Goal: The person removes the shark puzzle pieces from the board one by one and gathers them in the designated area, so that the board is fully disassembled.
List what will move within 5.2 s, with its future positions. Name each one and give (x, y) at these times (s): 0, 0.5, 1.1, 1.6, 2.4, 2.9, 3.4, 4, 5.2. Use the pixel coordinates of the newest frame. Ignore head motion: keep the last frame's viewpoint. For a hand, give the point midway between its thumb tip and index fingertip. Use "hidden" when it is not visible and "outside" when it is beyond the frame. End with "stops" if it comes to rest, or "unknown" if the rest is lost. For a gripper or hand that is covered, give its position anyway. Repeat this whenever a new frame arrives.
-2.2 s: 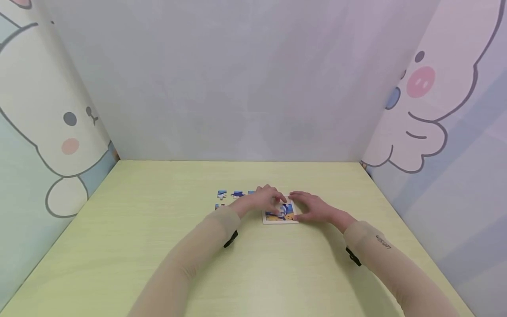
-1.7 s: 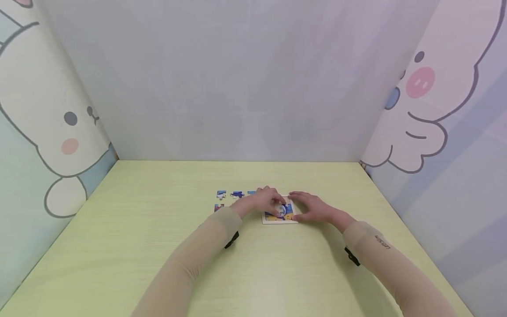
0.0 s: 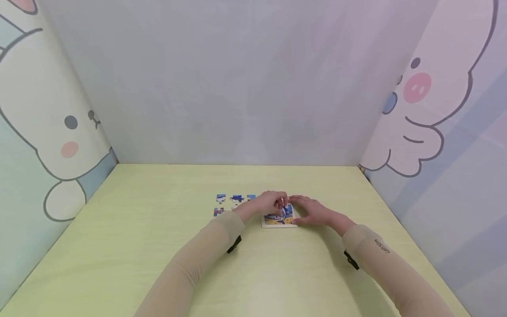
blue and white puzzle piece: (288, 211) (284, 206) (273, 202) (258, 205) (253, 212) stops
left hand: (286, 211) (281, 207) (271, 203) (254, 207) (249, 213) (259, 216) (269, 221) stops

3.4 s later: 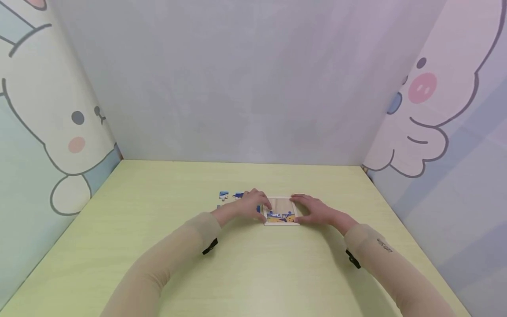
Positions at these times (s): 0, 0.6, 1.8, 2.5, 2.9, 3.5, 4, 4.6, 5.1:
blue puzzle piece with sandy edge: (272, 217) (272, 217) (273, 216) (272, 216) (270, 214) (257, 208) (241, 211) (222, 221) (221, 221)
left hand: (270, 218) (272, 220) (272, 220) (271, 217) (269, 213) (256, 207) (237, 210) (219, 220) (218, 218)

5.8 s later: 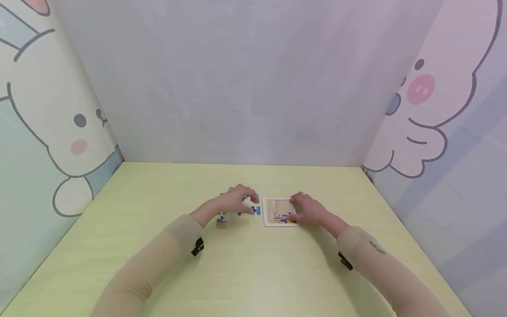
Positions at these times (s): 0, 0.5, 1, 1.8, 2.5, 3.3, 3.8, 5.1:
dark blue and yellow puzzle piece: (280, 219) (280, 219) (280, 219) (281, 219) (280, 218) (279, 213) (269, 210) (239, 224)
left hand: (255, 211) (271, 216) (278, 220) (278, 221) (278, 218) (276, 212) (267, 209) (236, 222)

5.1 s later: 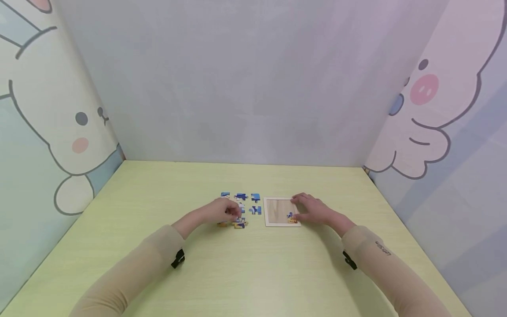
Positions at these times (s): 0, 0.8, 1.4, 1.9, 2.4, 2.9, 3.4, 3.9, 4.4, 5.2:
left hand: (237, 221) (246, 210) (266, 205) (285, 212) (289, 218) (289, 220) (290, 220) (291, 217) (294, 214) (285, 212)

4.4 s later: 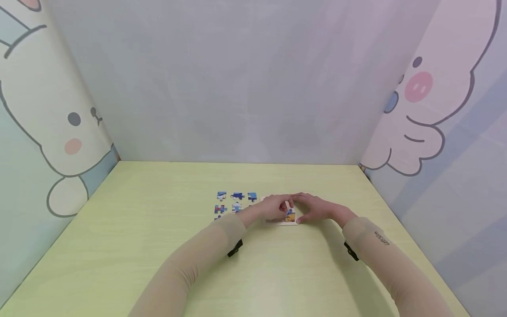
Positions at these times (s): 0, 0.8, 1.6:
orange and blue puzzle piece: (291, 215) (283, 213) (261, 218)
left hand: (291, 213) (282, 211) (259, 216)

